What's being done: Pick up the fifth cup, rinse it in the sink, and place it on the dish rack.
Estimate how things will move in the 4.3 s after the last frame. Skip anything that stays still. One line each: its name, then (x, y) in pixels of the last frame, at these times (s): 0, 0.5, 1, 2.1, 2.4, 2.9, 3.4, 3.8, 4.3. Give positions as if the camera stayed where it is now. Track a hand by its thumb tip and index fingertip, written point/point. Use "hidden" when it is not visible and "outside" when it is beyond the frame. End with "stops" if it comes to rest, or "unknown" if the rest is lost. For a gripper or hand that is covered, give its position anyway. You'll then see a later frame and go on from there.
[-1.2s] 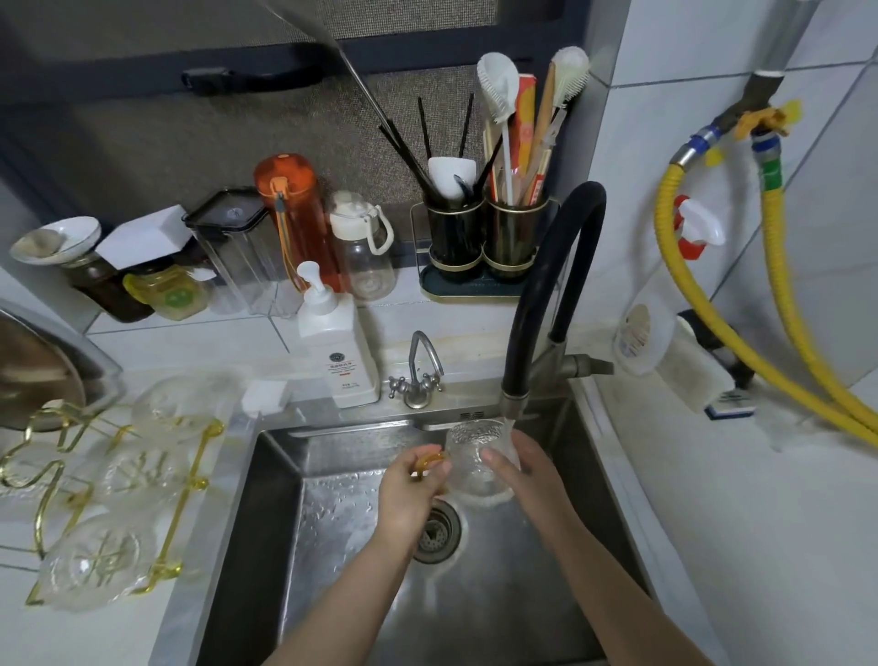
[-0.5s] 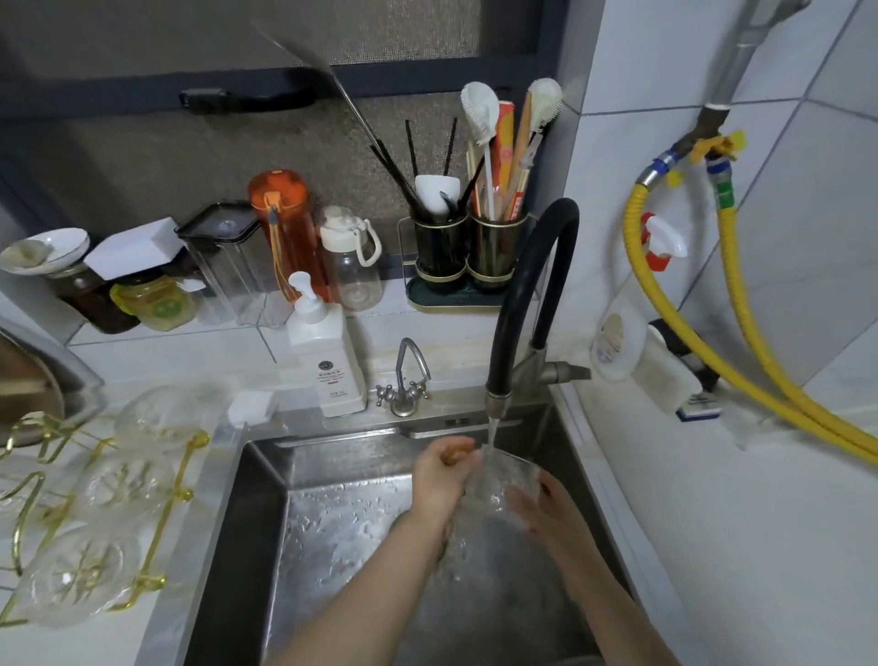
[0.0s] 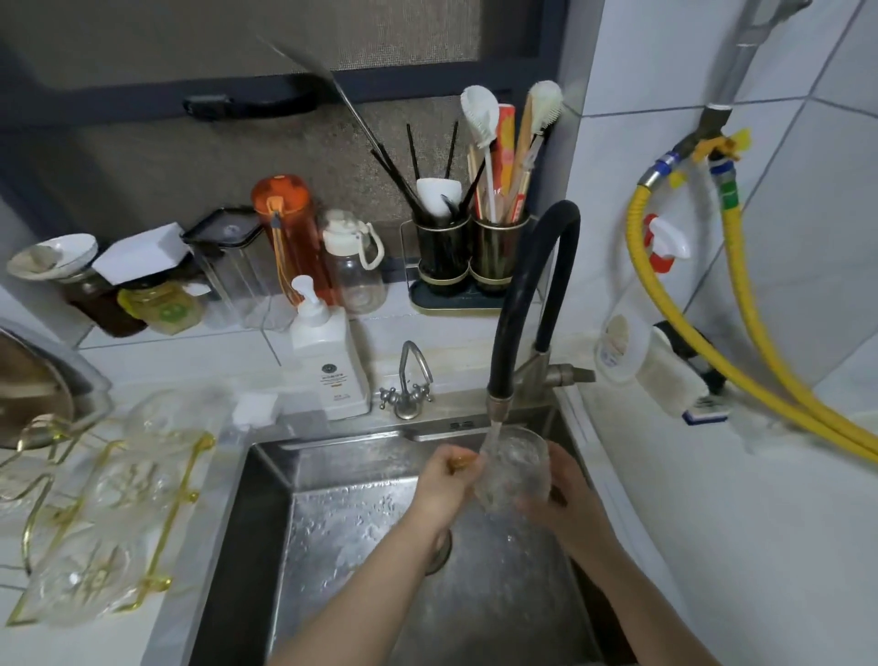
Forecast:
clear textured glass cup with gold handle: (512, 468) (485, 471) (490, 470) (532, 452) (487, 468) (475, 452) (503, 467) (508, 463) (524, 442)
left hand: (481, 462)/(477, 461) (453, 467)/(449, 463) (459, 447)/(455, 449) (527, 444)/(514, 428) (447, 445)/(447, 444) (436, 446)/(429, 449) (468, 469)/(466, 461) (470, 471)/(471, 461) (489, 451)/(486, 445)
right hand: (502, 494)/(517, 455) (481, 496)/(486, 451) (485, 491)/(492, 454) (527, 454)/(535, 448) (480, 492)/(498, 447) (473, 503)/(484, 419) (498, 490)/(503, 443) (506, 475)/(507, 442) (560, 403)/(568, 380)

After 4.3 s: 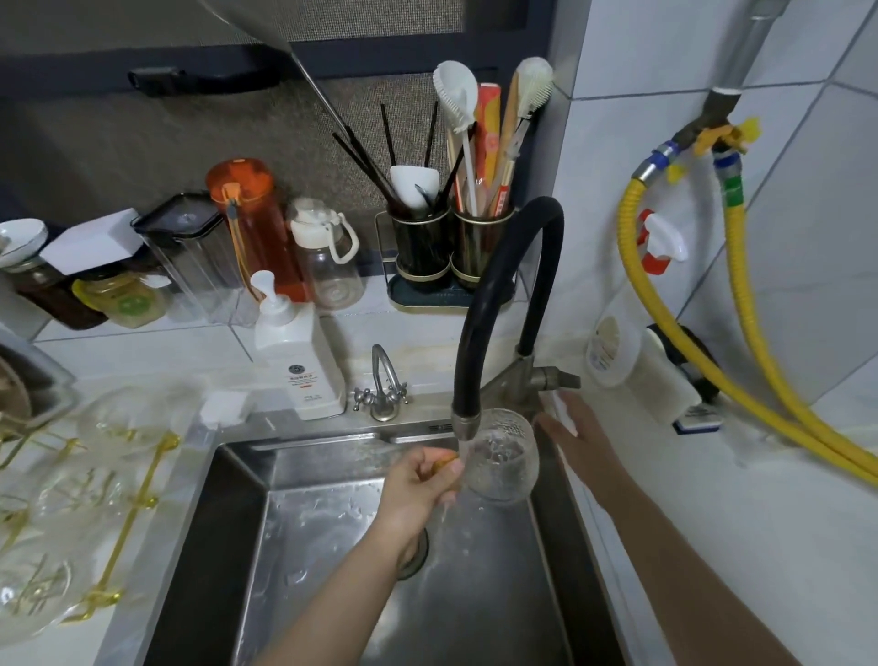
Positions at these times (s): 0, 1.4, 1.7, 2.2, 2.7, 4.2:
clear textured glass cup with gold handle: (498, 457) (440, 572) (386, 617) (253, 652) outside outside
left hand: (459, 466)/(457, 460) (438, 600)/(411, 535) (358, 586)/(366, 576) (219, 645)/(240, 611) outside/(119, 649) outside
right hand: (539, 414)/(550, 388) (441, 568)/(461, 525) (381, 632)/(402, 580) (284, 653)/(278, 640) outside/(187, 623) outside

